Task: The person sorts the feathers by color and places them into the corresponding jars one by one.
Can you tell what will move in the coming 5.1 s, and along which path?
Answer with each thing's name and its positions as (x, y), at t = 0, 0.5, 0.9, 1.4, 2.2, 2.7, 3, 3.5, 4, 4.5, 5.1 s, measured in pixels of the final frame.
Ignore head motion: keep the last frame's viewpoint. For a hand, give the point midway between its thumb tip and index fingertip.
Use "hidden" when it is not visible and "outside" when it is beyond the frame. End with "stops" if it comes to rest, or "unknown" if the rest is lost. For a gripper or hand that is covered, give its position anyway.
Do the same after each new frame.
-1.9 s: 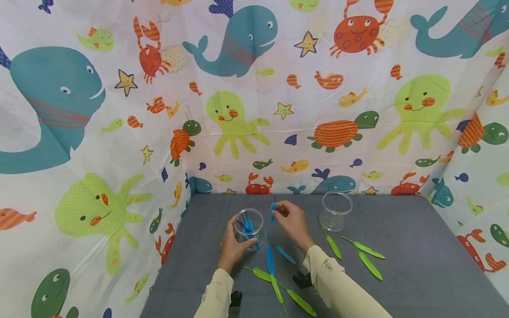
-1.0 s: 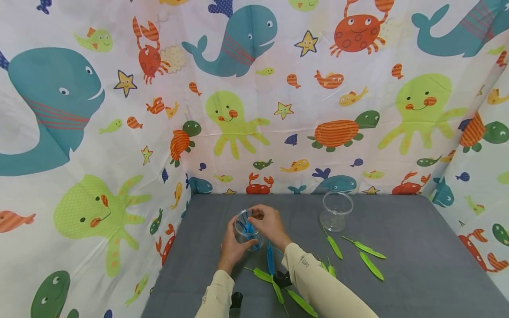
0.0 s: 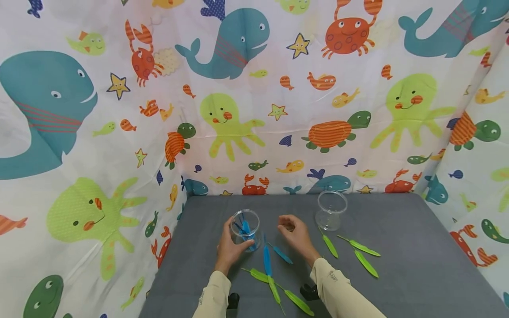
small light blue feather: (282, 254) (282, 254) (277, 250) (276, 250) (280, 250) (285, 235) (287, 231) (284, 227) (272, 215) (253, 208) (246, 214)
right hand: (280, 221) (281, 239) (279, 249) (278, 252) (284, 249) (289, 236) (290, 232) (285, 227) (273, 217) (255, 211) (248, 214)

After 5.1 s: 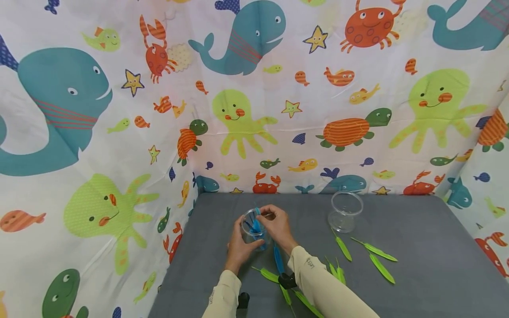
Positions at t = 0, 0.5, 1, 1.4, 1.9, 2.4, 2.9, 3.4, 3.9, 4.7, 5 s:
long bright blue feather: (278, 259) (278, 259) (278, 259) (278, 257) (280, 255) (277, 253) (279, 250) (286, 240) (291, 230) (265, 207) (262, 206)
right hand: (259, 213) (273, 214) (280, 235) (279, 253) (284, 256) (280, 257) (286, 254) (294, 244) (295, 236) (271, 212) (266, 210)

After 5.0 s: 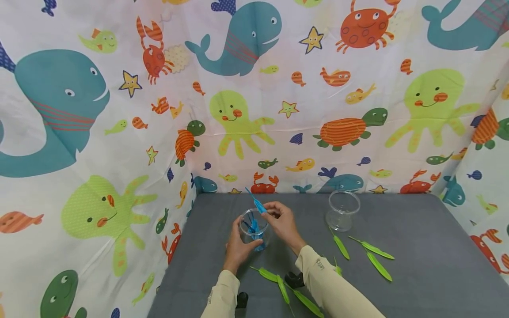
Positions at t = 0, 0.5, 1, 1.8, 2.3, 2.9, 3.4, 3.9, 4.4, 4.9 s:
long bright blue feather: (259, 206) (261, 205) (252, 223) hidden hidden hidden hidden hidden hidden hidden
clear plastic jar: (342, 211) (342, 211) (342, 211) (342, 211) (342, 211) (342, 211) (342, 211) (344, 210) (345, 210) (355, 212)
right hand: (264, 210) (261, 211) (258, 213) (285, 221) (298, 231) (327, 243) (349, 230) (348, 207) (349, 204) (358, 207)

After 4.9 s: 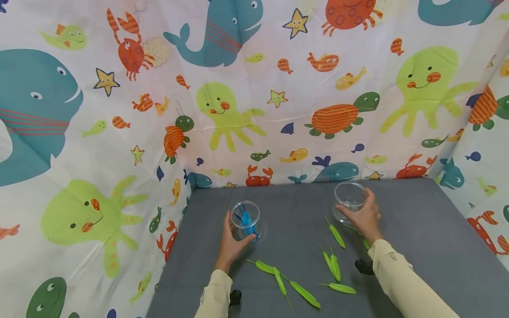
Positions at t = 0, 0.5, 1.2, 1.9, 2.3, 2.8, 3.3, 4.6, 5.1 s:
clear plastic jar: (349, 202) (352, 203) (352, 204) (352, 205) (352, 206) (352, 206) (351, 207) (347, 213) (347, 215)
green feather: (265, 267) (265, 267) (264, 266) (262, 261) (266, 260) (267, 258) (271, 247) (322, 198) (340, 193)
left hand: (243, 221) (246, 247) (257, 265) (267, 261) (267, 261) (267, 260) (273, 247) (325, 196) (343, 190)
right hand: (353, 196) (356, 198) (355, 199) (356, 199) (356, 200) (356, 200) (355, 201) (351, 208) (350, 209)

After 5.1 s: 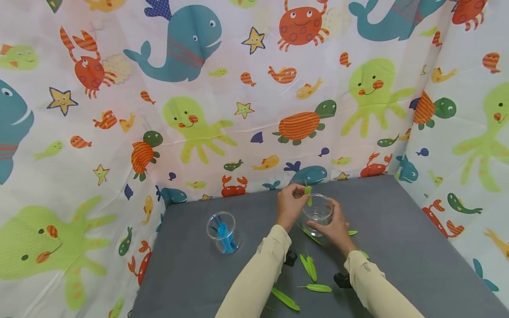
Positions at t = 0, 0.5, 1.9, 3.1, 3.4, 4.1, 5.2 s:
green feather: (309, 194) (315, 211) (313, 218) (314, 219) (314, 219) (314, 219) hidden
green feather: (312, 238) (312, 238) (308, 236) (301, 226) (294, 219) (296, 205) (308, 204)
left hand: (310, 192) (313, 192) (311, 236) (301, 234) (295, 226) (296, 206) (311, 203)

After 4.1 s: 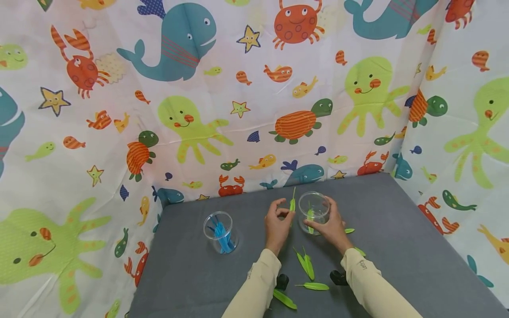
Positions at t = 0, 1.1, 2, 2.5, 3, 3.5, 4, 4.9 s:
green feather: (293, 204) (305, 203) (313, 217) hidden hidden hidden hidden hidden
left hand: (293, 205) (308, 202) (284, 214) (273, 233) (274, 251) (270, 286) (274, 280) (279, 295)

